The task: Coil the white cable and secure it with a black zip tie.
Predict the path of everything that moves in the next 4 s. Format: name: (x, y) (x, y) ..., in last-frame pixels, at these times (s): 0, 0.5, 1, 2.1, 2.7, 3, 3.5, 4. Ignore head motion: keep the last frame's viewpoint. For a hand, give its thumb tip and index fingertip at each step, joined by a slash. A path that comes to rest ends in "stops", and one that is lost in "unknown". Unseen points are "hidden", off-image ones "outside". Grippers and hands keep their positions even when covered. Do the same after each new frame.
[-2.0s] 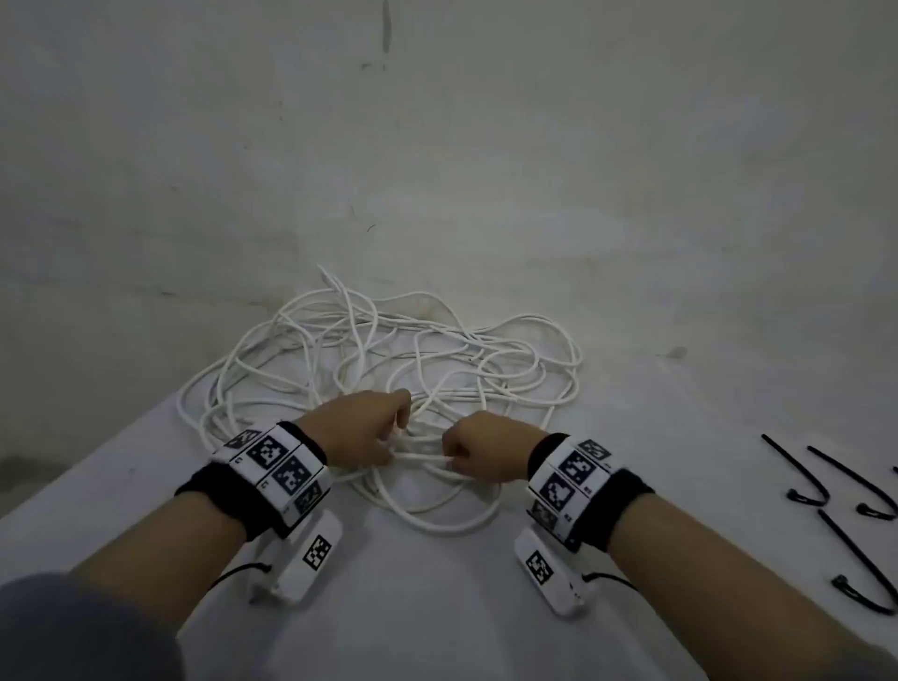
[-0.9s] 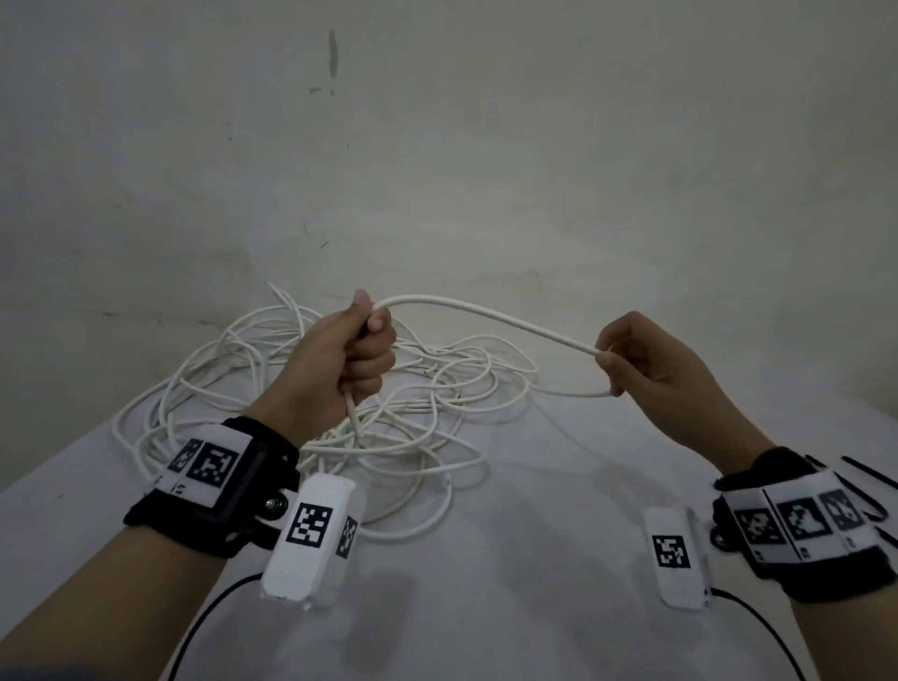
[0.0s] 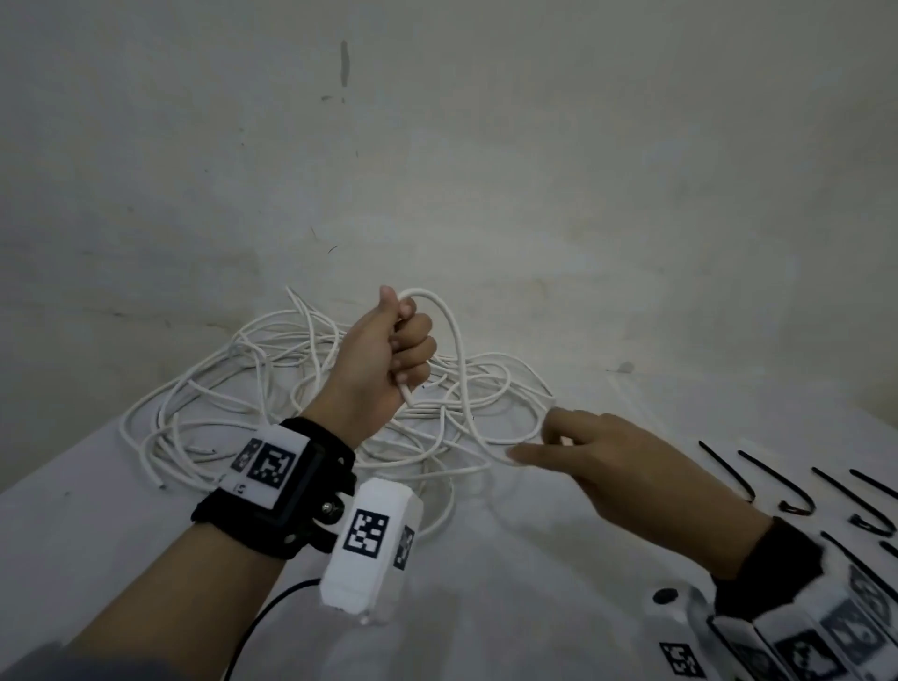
white cable (first): (460, 365) (470, 403) (480, 343) (416, 346) (452, 442) (484, 419) (460, 392) (448, 374)
left hand: (386, 284)/(404, 316) (469, 343)/(481, 377) (429, 347)/(443, 378) (343, 339)/(362, 362) (446, 377)/(474, 404) (469, 394)/(482, 429) (423, 372)/(421, 395) (410, 363)/(425, 376)
right hand: (569, 460)/(509, 453) (492, 370)/(479, 357) (500, 339)/(510, 375) (532, 440)/(509, 429) (450, 451)/(449, 427) (486, 419)/(499, 408) (514, 380)/(519, 380) (577, 267)/(577, 261)

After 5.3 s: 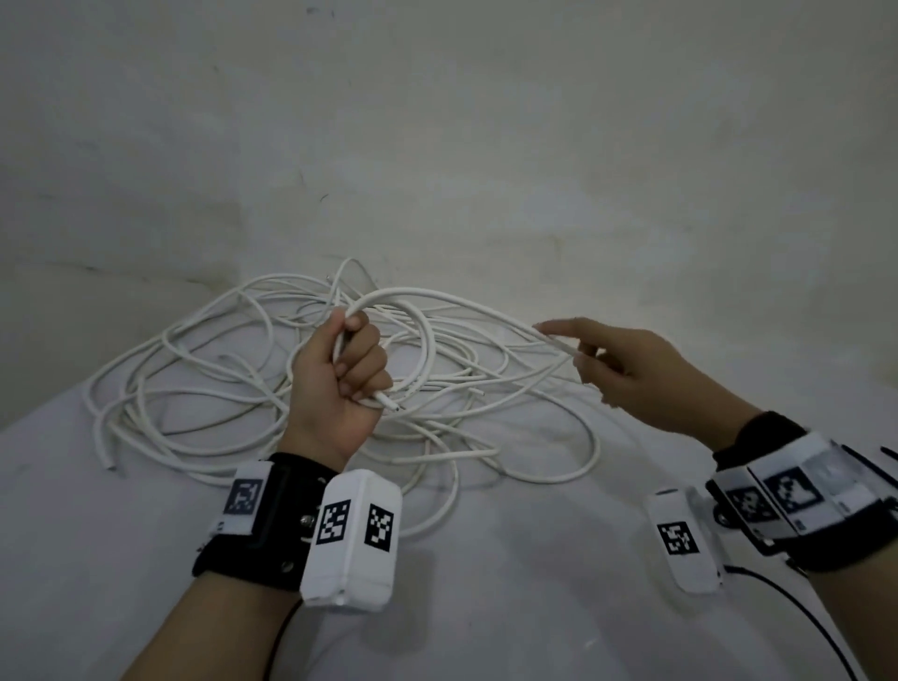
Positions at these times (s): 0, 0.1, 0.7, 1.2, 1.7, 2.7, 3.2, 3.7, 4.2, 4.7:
white cable (first): (418, 330) (417, 332) (439, 362) (490, 370) (488, 457) (507, 410) (538, 396) (547, 415) (538, 426) (514, 445)
left hand: (357, 304)/(364, 325) (353, 310)/(354, 329) (383, 317)/(396, 343) (461, 346)/(462, 391) (472, 343)/(460, 385) (498, 418)/(495, 413) (516, 427)/(531, 431) (510, 414)/(533, 373) (512, 424)/(537, 373) (493, 376)/(529, 409)
right hand: (574, 355)/(534, 329) (564, 387)/(522, 351) (503, 464)/(465, 471) (467, 371)/(480, 347) (504, 343)/(504, 381) (566, 328)/(583, 385) (616, 314)/(623, 374) (611, 342)/(616, 396) (574, 356)/(600, 409) (545, 364)/(567, 420)

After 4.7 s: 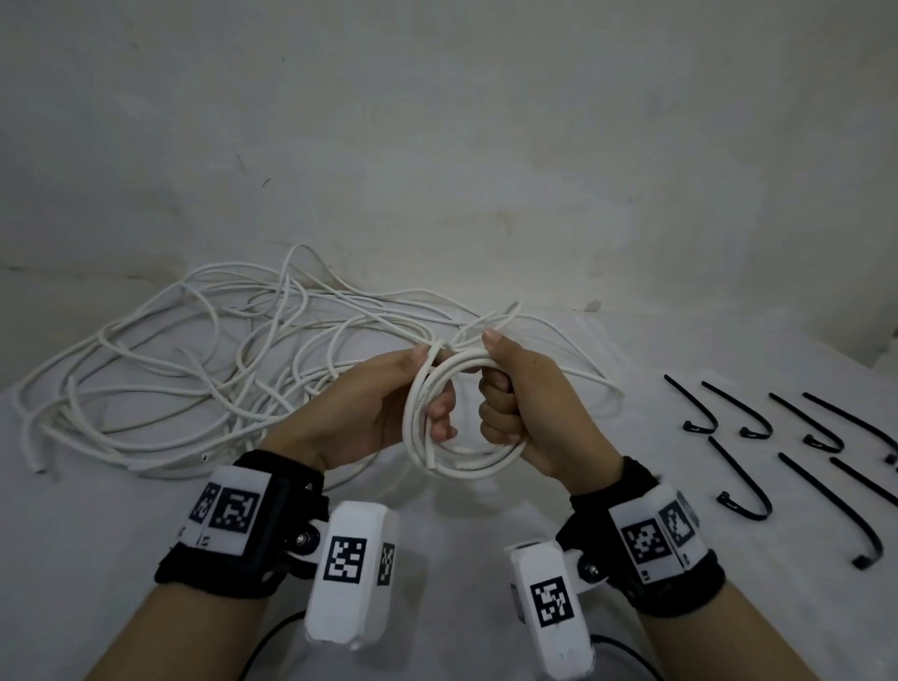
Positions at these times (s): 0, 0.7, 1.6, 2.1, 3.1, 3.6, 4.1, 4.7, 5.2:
white cable (first): (460, 410) (446, 403) (388, 338) (380, 337) (391, 327) (406, 339) (428, 424) (461, 422) (455, 421)
left hand: (436, 345)/(474, 375) (428, 336)/(434, 370) (311, 282)/(327, 325) (308, 281)/(320, 328) (335, 286)/(352, 325) (354, 292)/(358, 332) (448, 360)/(459, 366) (440, 334)/(439, 385) (447, 368)/(424, 385)
right hand: (487, 331)/(509, 382) (433, 325)/(430, 345) (525, 326)/(525, 330) (485, 336)/(470, 328) (495, 381)/(450, 375) (461, 400)/(444, 407) (427, 441)/(415, 389) (456, 340)/(455, 343) (468, 333)/(478, 335)

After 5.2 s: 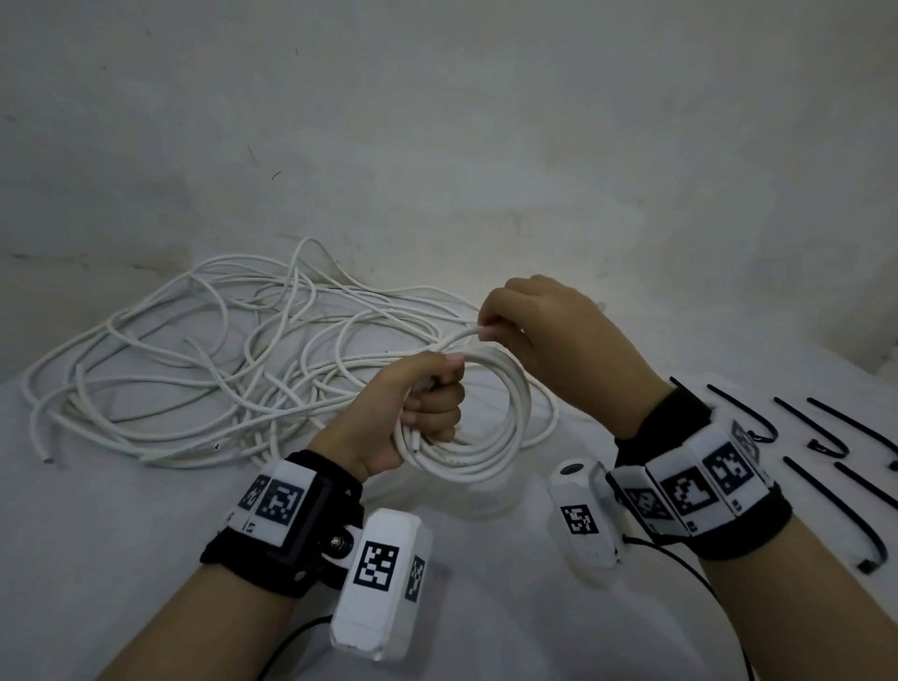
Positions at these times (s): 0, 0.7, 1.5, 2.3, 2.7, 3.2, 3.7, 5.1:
white cable (first): (467, 417) (460, 411) (463, 412) (479, 396) (485, 396) (498, 397) (587, 420) (558, 463)
black zip tie: (756, 479) (756, 479) (756, 479) (756, 479) (756, 479) (756, 479) (756, 479) (584, 381)
left hand: (461, 364)/(437, 380) (435, 307)/(427, 376) (444, 319)/(434, 379) (446, 334)/(472, 347) (447, 334)/(475, 359) (458, 329)/(499, 365) (550, 356)/(590, 366) (566, 405)/(582, 399)
right hand: (481, 329)/(490, 332) (478, 334)/(480, 351) (465, 353)/(476, 355) (492, 343)/(500, 351) (502, 340)/(500, 334) (516, 339)/(513, 340) (675, 348)/(655, 361) (564, 384)/(578, 392)

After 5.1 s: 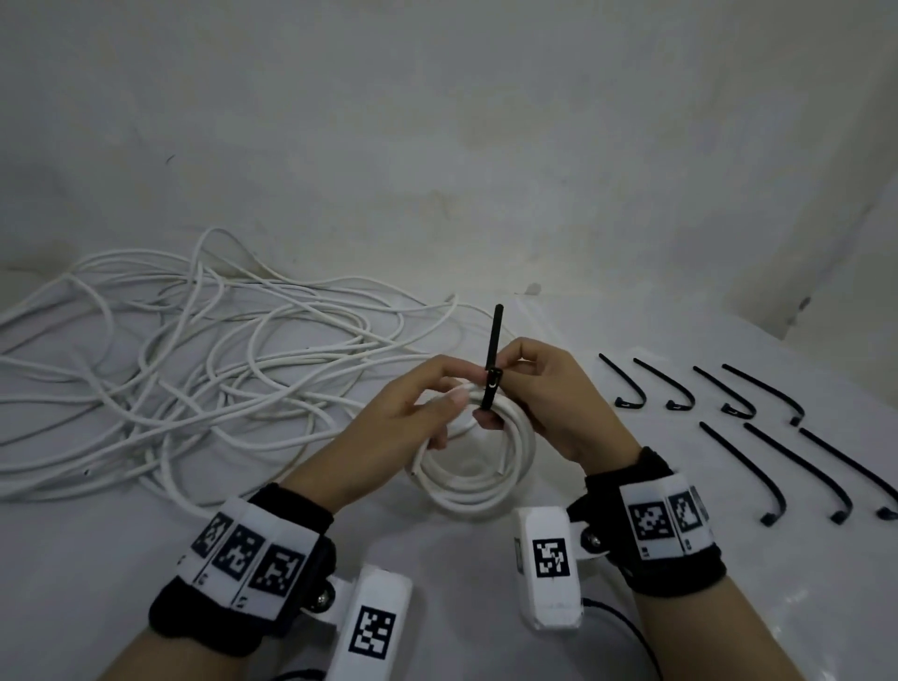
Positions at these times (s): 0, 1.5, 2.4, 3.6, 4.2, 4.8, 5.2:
white cable (first): (473, 452) (450, 473) (442, 487) (440, 484) (450, 488) (452, 472) (450, 477)
black zip tie: (492, 365) (462, 391) (466, 414) (463, 397) (478, 385) (480, 373) (479, 365)
left hand: (474, 392)/(492, 384) (464, 386)/(480, 390) (462, 393)/(478, 398) (458, 396)/(467, 398) (464, 393)/(475, 405) (473, 428)/(477, 388) (463, 398)/(469, 400)
right hand: (480, 369)/(495, 376) (474, 370)/(465, 357) (473, 354)/(478, 363) (476, 352)/(477, 348) (477, 356)/(479, 372) (482, 342)/(487, 361) (477, 344)/(479, 358)

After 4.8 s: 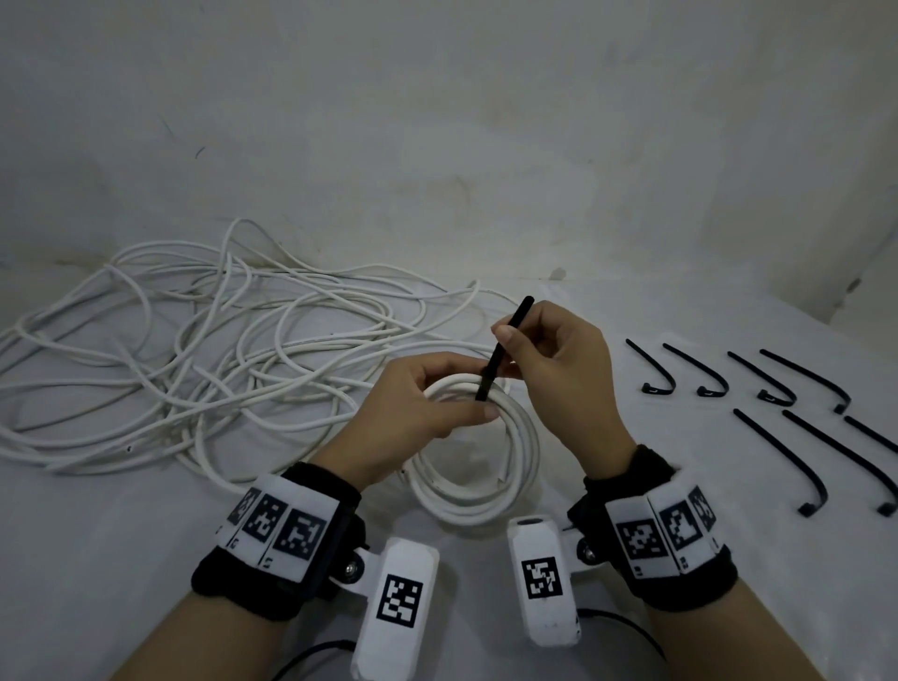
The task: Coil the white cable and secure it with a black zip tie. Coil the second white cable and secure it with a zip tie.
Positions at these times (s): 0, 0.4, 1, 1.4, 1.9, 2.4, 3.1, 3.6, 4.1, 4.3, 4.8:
white cable (first): (471, 452) (469, 456) (474, 357) (480, 363) (493, 341) (590, 257) (570, 289) (564, 291) (577, 278) (577, 278) hidden
black zip tie: (500, 354) (498, 346) (470, 269) (475, 273) (487, 246) (589, 189) (566, 261) (563, 262) (569, 250) (569, 250) hidden
white cable (second): (232, 354) (232, 354) (232, 354) (232, 354) (232, 354) (232, 354) (232, 354) (232, 354) (287, 323) (454, 344) (420, 290)
left hand: (493, 410)/(497, 371) (483, 381)/(489, 382) (455, 348)/(465, 346) (468, 381)/(469, 356) (454, 331)/(479, 322) (519, 273)/(524, 298) (502, 360)/(504, 332) (504, 360)/(503, 333) (458, 327)/(481, 344) (414, 321)/(442, 333) (342, 367)/(346, 366)
right hand: (502, 325)/(507, 343) (497, 326)/(500, 341) (515, 312)/(491, 326) (517, 319)/(494, 336) (538, 298)/(518, 314) (626, 229)/(622, 246) (589, 279)/(594, 288) (575, 276)/(587, 285) (483, 360)/(481, 344) (483, 381)/(471, 369) (514, 234)/(489, 235)

